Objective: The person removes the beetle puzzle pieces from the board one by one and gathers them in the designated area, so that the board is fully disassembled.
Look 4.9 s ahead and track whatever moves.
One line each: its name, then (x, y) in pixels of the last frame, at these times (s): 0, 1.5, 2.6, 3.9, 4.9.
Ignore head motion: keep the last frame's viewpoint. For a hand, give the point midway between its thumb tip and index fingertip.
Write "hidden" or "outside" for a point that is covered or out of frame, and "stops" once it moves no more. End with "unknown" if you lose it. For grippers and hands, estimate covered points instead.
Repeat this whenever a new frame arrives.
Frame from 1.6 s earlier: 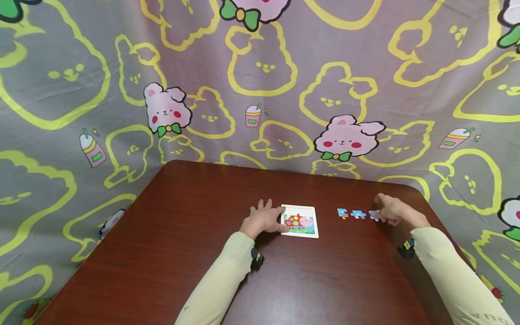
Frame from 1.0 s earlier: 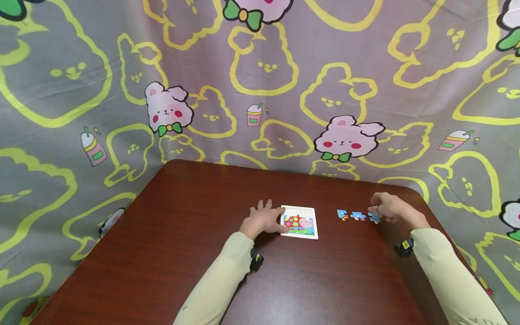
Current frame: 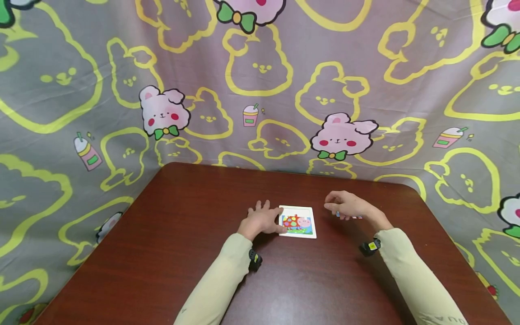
red and yellow spotted puzzle piece with blue edge: (288, 221) (288, 221) (289, 217) (290, 215) (325, 213)
right hand: (326, 207) (290, 218) (292, 217) (292, 213) (326, 214)

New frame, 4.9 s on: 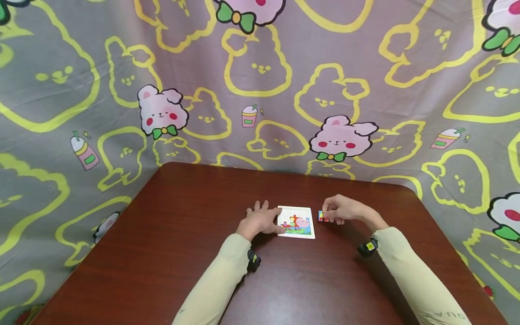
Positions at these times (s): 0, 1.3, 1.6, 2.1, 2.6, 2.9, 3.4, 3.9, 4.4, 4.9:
red and yellow spotted puzzle piece with blue edge: (323, 217) (343, 226) stops
right hand: (325, 218) (345, 223) (343, 222) (325, 217) (306, 218) (301, 220) stops

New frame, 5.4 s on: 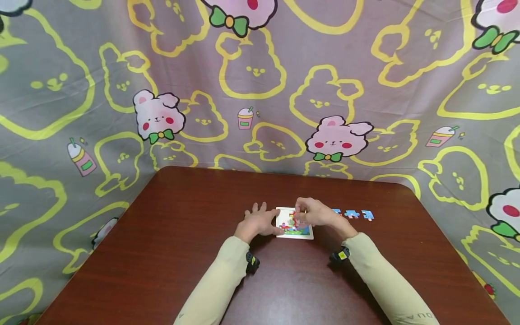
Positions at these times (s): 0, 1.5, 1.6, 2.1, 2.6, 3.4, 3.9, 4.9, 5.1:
red, yellow and green puzzle piece: (295, 218) (352, 223) (355, 225) (358, 229) stops
right hand: (297, 217) (351, 220) (354, 221) (358, 224) (359, 226) (320, 219) (306, 222) stops

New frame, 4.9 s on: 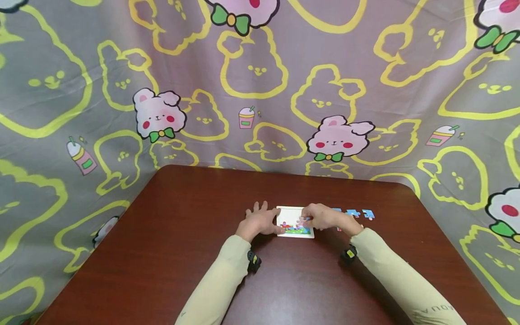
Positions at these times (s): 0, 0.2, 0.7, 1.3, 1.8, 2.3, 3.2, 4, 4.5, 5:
pink puzzle piece: (302, 220) (303, 219) (309, 218) (324, 214) (338, 219) (351, 218) (371, 225) (375, 228) stops
right hand: (304, 225) (306, 224) (308, 220) (325, 216) (339, 220) (353, 219) (372, 224) (375, 226) (355, 217) (331, 213)

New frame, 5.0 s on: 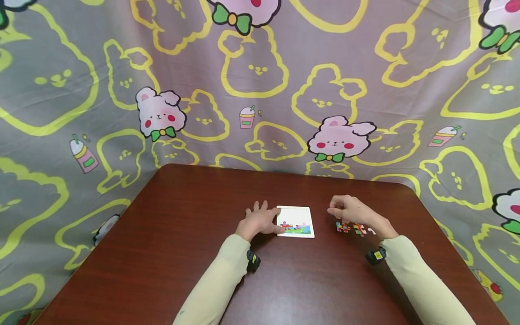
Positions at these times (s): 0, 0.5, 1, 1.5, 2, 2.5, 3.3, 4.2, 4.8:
red and green corner puzzle piece: (287, 227) (287, 227) (287, 227) (287, 227) (286, 228) (286, 227) (287, 226) (321, 222) (341, 233)
right hand: (330, 214) (310, 216) (296, 217) (288, 227) (289, 230) (289, 229) (292, 225) (323, 222) (343, 232)

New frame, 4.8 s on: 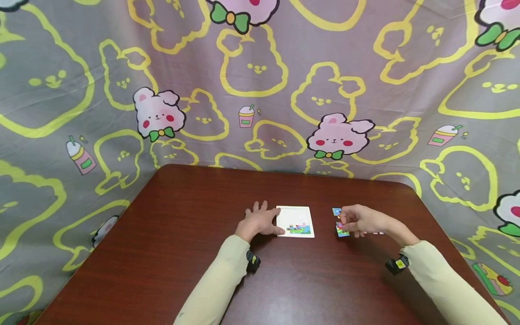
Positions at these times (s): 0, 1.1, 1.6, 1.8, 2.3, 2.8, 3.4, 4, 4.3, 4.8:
red and green corner puzzle piece: (342, 229) (348, 242) stops
right hand: (344, 229) (345, 238) (326, 230) (319, 229) (306, 227) (297, 228) (298, 230) (299, 229) (298, 231) (308, 226)

